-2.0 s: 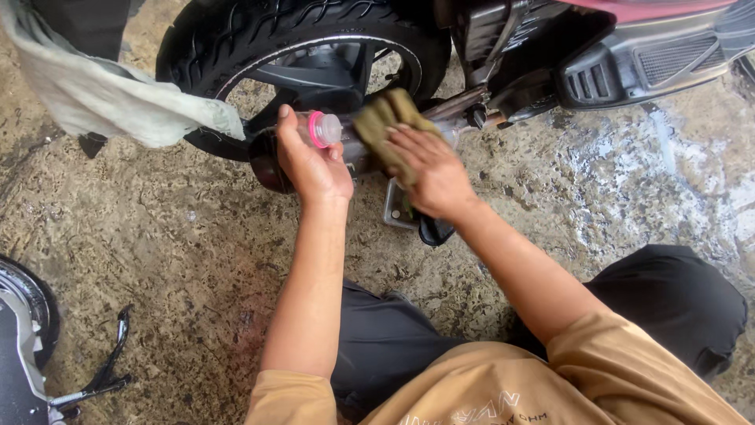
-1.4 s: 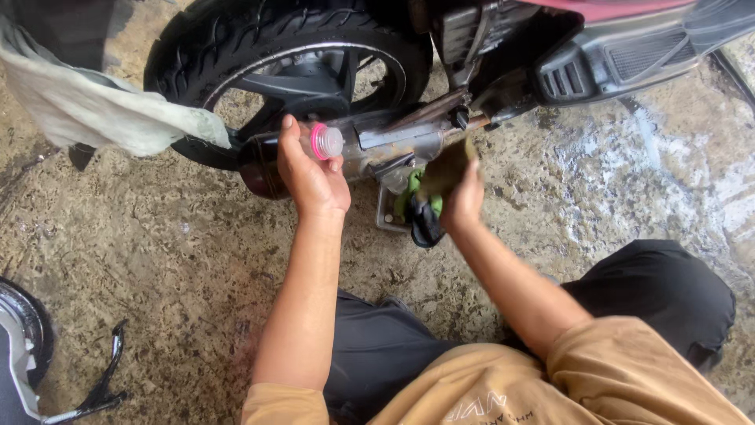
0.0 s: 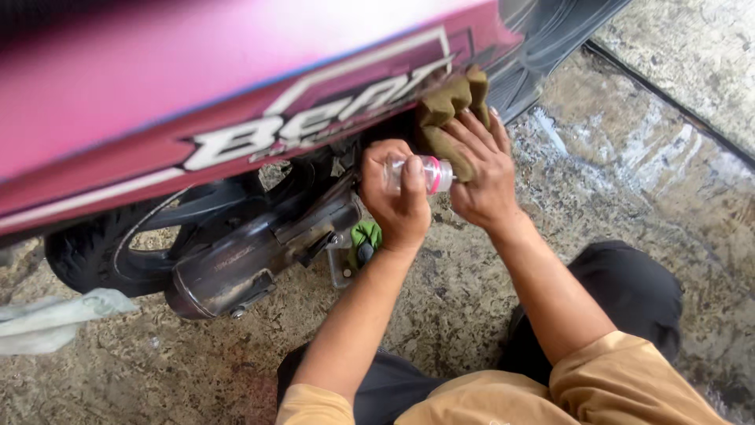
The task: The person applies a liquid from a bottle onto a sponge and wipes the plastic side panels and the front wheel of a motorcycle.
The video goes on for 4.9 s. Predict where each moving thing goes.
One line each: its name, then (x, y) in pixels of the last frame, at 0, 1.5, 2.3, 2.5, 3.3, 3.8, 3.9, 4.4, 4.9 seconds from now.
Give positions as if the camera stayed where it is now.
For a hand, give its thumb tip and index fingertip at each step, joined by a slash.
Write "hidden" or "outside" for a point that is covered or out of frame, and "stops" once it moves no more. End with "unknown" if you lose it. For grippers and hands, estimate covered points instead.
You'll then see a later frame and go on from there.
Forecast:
small clear bottle with pink ring: (418, 176) outside outside outside outside outside outside outside outside
olive-yellow sponge: (452, 116) outside outside outside outside outside outside (484, 5) (498, 48)
left hand: (416, 159)/(405, 158) outside outside outside outside outside outside outside outside
right hand: (464, 143)/(454, 124) outside outside outside (524, 34)/outside outside outside (499, 71)/(470, 24) (522, 78)/(491, 52)

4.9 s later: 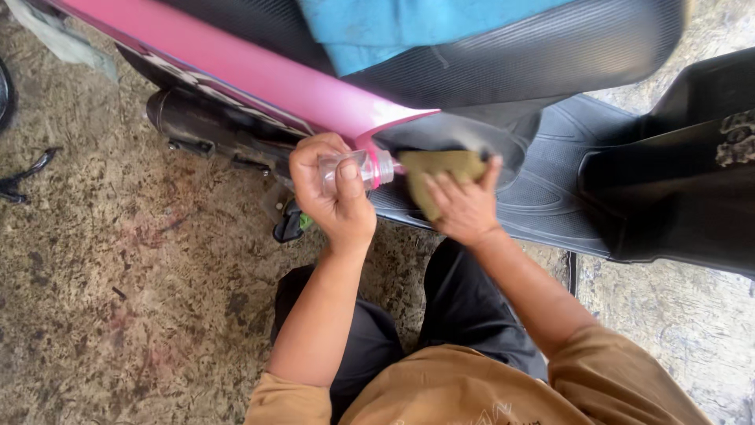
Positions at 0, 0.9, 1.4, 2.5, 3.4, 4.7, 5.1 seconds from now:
small clear bottle with pink ring: (356, 171) (433, 178) (524, 198) (589, 149) (539, 183) (513, 213) (521, 211)
olive-yellow sponge: (441, 177) (491, 198) (537, 211) (560, 202) (556, 219) (582, 243) (563, 222)
left hand: (349, 165)/(336, 157) (449, 170)/(423, 160) (556, 204)/(523, 190) (618, 154)/(587, 137) (580, 192)/(543, 176) (542, 214)/(515, 192) (548, 206)/(524, 190)
right hand: (438, 208)/(433, 174) (474, 208)/(497, 188) (508, 240)/(527, 215) (521, 211)/(548, 186) (517, 234)/(535, 204) (555, 232)/(580, 222) (533, 226)/(535, 230)

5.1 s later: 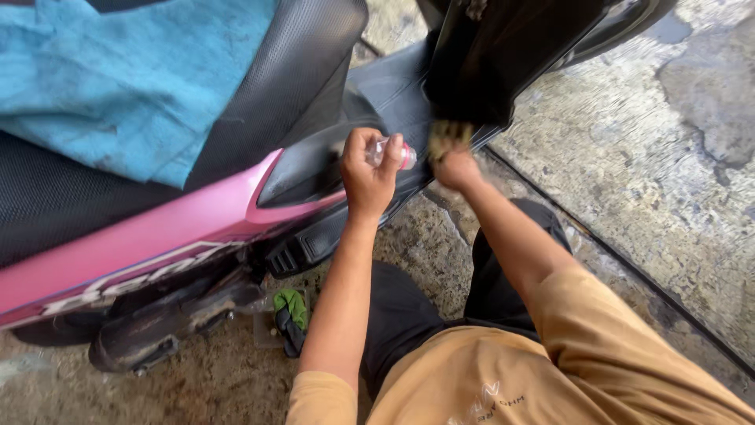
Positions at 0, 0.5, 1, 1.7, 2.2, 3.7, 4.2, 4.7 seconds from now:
small clear bottle with pink ring: (390, 155) (421, 137) (487, 74) outside (499, 57) (473, 60) (440, 43) (414, 82)
olive-yellow sponge: (448, 138) (508, 103) outside outside outside outside outside outside
left hand: (398, 136)/(380, 143) (416, 116)/(413, 126) (485, 50)/(476, 61) outside (468, 46)/(474, 53) (455, 34)/(455, 46) (434, 16)/(431, 35) (415, 62)/(405, 75)
right hand: (435, 159)/(441, 160) (515, 113)/(513, 114) outside outside outside outside outside outside

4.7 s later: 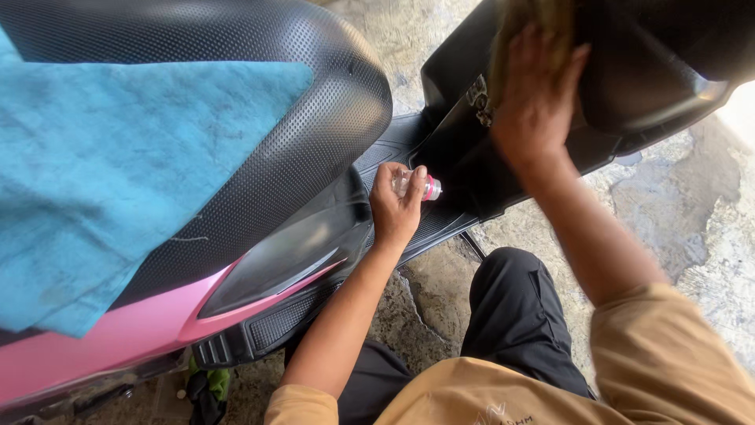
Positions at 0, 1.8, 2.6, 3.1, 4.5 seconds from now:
small clear bottle with pink ring: (416, 187) (404, 201) (410, 174) (407, 171) (397, 196)
olive-yellow sponge: (531, 41) (381, 171) (414, 238) hidden (438, 211)
left hand: (423, 168)/(407, 175) (411, 188)/(392, 191) (415, 162)/(396, 169) (426, 172)/(399, 164) (418, 202)/(383, 192)
right hand: (501, 103)/(513, 65) (398, 183)/(400, 161) (403, 253)/(398, 225) (375, 202)/(370, 183) (428, 228)/(418, 203)

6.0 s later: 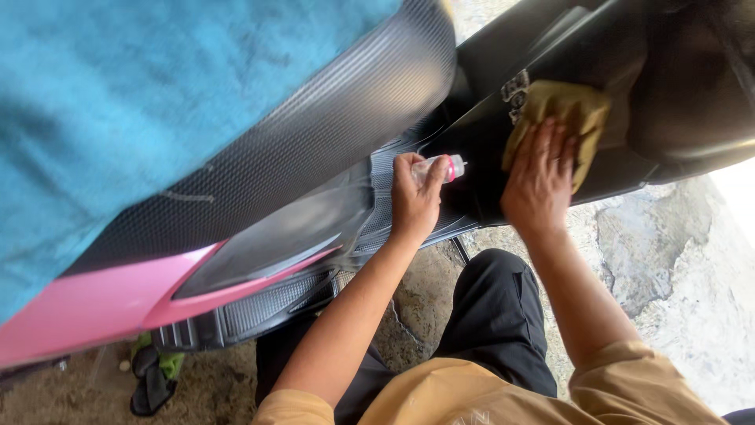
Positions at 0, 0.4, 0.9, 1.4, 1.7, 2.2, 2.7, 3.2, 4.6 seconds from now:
small clear bottle with pink ring: (436, 170) (451, 174) (443, 190) (433, 175) (425, 171) (417, 171) (414, 191) (440, 229) (305, 323)
olive-yellow sponge: (559, 128) (668, 125) (486, 204) (486, 191) (463, 197) (586, 108) (462, 203) (426, 225) (380, 248)
left hand: (444, 161)/(426, 163) (455, 165)/(441, 167) (444, 179)/(431, 181) (429, 160)/(422, 168) (423, 157)/(414, 165) (413, 159)/(405, 168) (413, 180)/(403, 184) (438, 219)/(422, 221) (288, 333)/(283, 310)
right hand: (530, 153)/(545, 113) (626, 146)/(639, 107) (471, 225)/(474, 193) (466, 211)/(465, 188) (460, 202)/(450, 182) (562, 141)/(555, 101) (440, 217)/(448, 210) (394, 246)/(406, 221) (382, 293)/(377, 256)

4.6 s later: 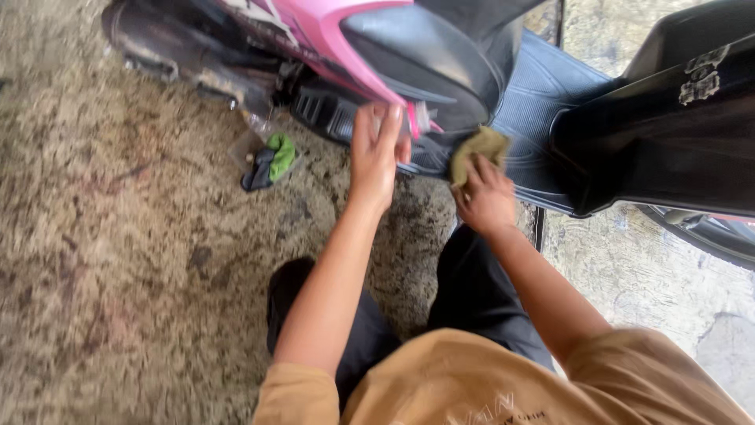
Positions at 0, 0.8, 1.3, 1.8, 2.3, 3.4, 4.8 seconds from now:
small clear bottle with pink ring: (403, 120) (415, 211) (373, 188) (307, 147) (327, 173) (479, 237) (663, 213)
olive-yellow sponge: (478, 155) (467, 197) (448, 185) (364, 160) (476, 193) (620, 233) (606, 218)
left hand: (393, 107)/(393, 109) (421, 202)/(421, 204) (373, 184)/(381, 184) (308, 139)/(315, 135) (330, 166)/(334, 167) (487, 224)/(480, 222) (665, 193)/(655, 198)
right hand: (455, 193)/(471, 161) (485, 190)/(476, 173) (464, 174)/(451, 152) (394, 150)/(375, 130) (501, 193)/(489, 172) (644, 238)/(619, 223) (611, 216)/(598, 211)

